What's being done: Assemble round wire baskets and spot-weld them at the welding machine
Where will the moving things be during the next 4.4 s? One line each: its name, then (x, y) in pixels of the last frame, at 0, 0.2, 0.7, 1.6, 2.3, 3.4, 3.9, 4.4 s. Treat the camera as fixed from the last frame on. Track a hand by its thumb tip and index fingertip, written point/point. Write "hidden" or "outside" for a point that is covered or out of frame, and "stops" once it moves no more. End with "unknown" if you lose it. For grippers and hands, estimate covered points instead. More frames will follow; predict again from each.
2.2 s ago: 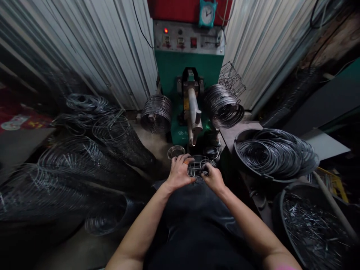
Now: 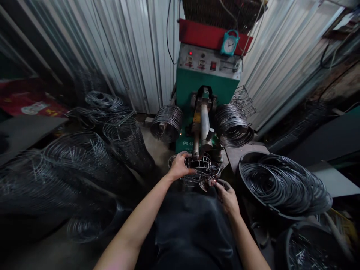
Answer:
round wire basket: (197, 167) (197, 166) (195, 163) (191, 178) (199, 183) (196, 170) (195, 166) (194, 164)
small metal hand tool: (217, 184) (219, 199) (225, 210) (219, 205) (204, 194) (201, 175) (213, 189) (215, 195)
left hand: (195, 172)/(191, 155) (196, 171)/(191, 155) (195, 163)/(189, 150) (186, 187)/(179, 163) (194, 193)/(195, 173) (195, 172)/(194, 159) (196, 163)/(192, 152) (195, 162)/(193, 150)
right hand: (217, 182)/(217, 180) (219, 197)/(219, 193) (228, 200)/(228, 202) (212, 205)/(210, 200) (202, 193)/(194, 187) (202, 176)/(194, 170) (211, 182)/(210, 181) (215, 188)/(216, 188)

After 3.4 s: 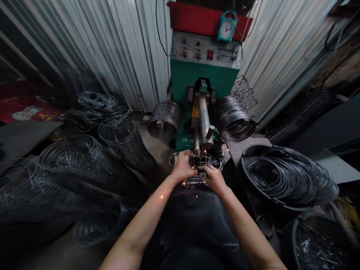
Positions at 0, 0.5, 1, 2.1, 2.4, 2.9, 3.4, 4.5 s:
round wire basket: (198, 167) (197, 164) (195, 162) (196, 159) (195, 159) (198, 178) (205, 180) (203, 181)
small metal hand tool: (203, 173) (216, 186) (219, 191) (218, 214) (217, 211) (209, 185) (211, 186) (209, 192)
left hand: (197, 170)/(195, 157) (197, 161)/(192, 149) (196, 159)/(193, 147) (196, 161)/(192, 144) (188, 165)/(178, 148) (195, 189)/(191, 164) (200, 189)/(200, 165) (198, 191)/(199, 165)
right hand: (204, 174)/(196, 168) (214, 180)/(213, 178) (218, 184)/(219, 185) (216, 212)/(213, 208) (215, 210)/(212, 207) (206, 191)/(208, 184) (208, 185)/(203, 183) (204, 190)/(199, 188)

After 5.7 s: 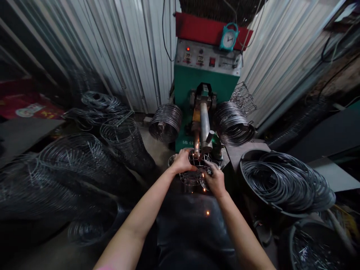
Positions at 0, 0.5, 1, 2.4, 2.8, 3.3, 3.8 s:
round wire basket: (197, 167) (196, 163) hidden (201, 183) (200, 186) (198, 182) (197, 171)
small metal hand tool: (208, 170) (215, 193) (220, 199) (207, 187) (208, 195) (205, 190) (203, 174)
right hand: (203, 169)/(203, 164) (213, 189)/(213, 185) (219, 191)/(220, 190) (204, 187)/(201, 184) (203, 198)/(198, 190) (202, 191)/(196, 188) (200, 175)/(196, 173)

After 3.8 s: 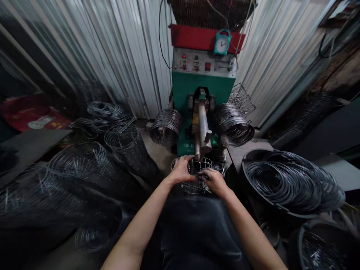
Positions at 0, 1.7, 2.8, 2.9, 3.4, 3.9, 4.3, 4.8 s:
round wire basket: (198, 174) (194, 163) (199, 187) (199, 188) (199, 182) (197, 174) (197, 174) (196, 171)
small metal hand tool: (204, 176) (224, 202) (206, 192) (206, 196) (205, 191) (202, 179) (203, 176) (203, 171)
left hand: (196, 180)/(194, 157) (186, 170)/(177, 158) (196, 199)/(193, 173) (195, 199)/(193, 173) (195, 191)/(193, 168) (194, 179)/(192, 159) (195, 177)/(192, 158) (196, 170)/(191, 153)
right hand: (201, 177)/(197, 175) (225, 195)/(226, 194) (204, 192)/(201, 188) (203, 195)/(198, 191) (201, 191)/(196, 189) (199, 179)/(196, 178) (200, 177)/(197, 176) (202, 171)/(197, 166)

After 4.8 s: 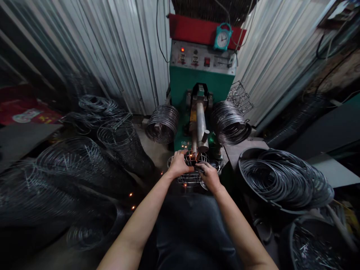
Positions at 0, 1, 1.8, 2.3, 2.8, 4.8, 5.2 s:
round wire basket: (192, 170) (193, 161) (186, 171) (90, 218) (88, 224) (91, 221) (42, 250)
round wire grid frame: hidden hidden hidden (180, 182) (179, 192) hidden (182, 213)
small metal hand tool: (200, 170) (210, 151) (204, 164) (199, 174) (200, 185) hidden hidden
left hand: (193, 169)/(188, 151) (190, 145)/(186, 148) (177, 174)/(178, 172) (74, 217)/(81, 214) (110, 222)/(107, 220) (104, 202)/(90, 209) (136, 209)/(155, 187)
right hand: (198, 170)/(194, 165) (205, 150)/(203, 149) (200, 152)/(202, 155) (191, 178)/(192, 177) (193, 191)/(194, 186) unknown

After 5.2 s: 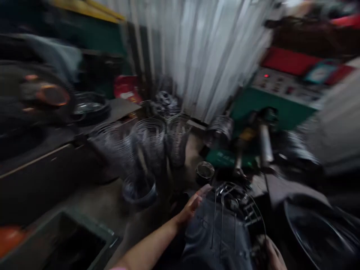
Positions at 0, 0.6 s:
round wire grid frame: (236, 223) (227, 244)
left hand: (198, 196)/(207, 185) (223, 229)/(215, 206)

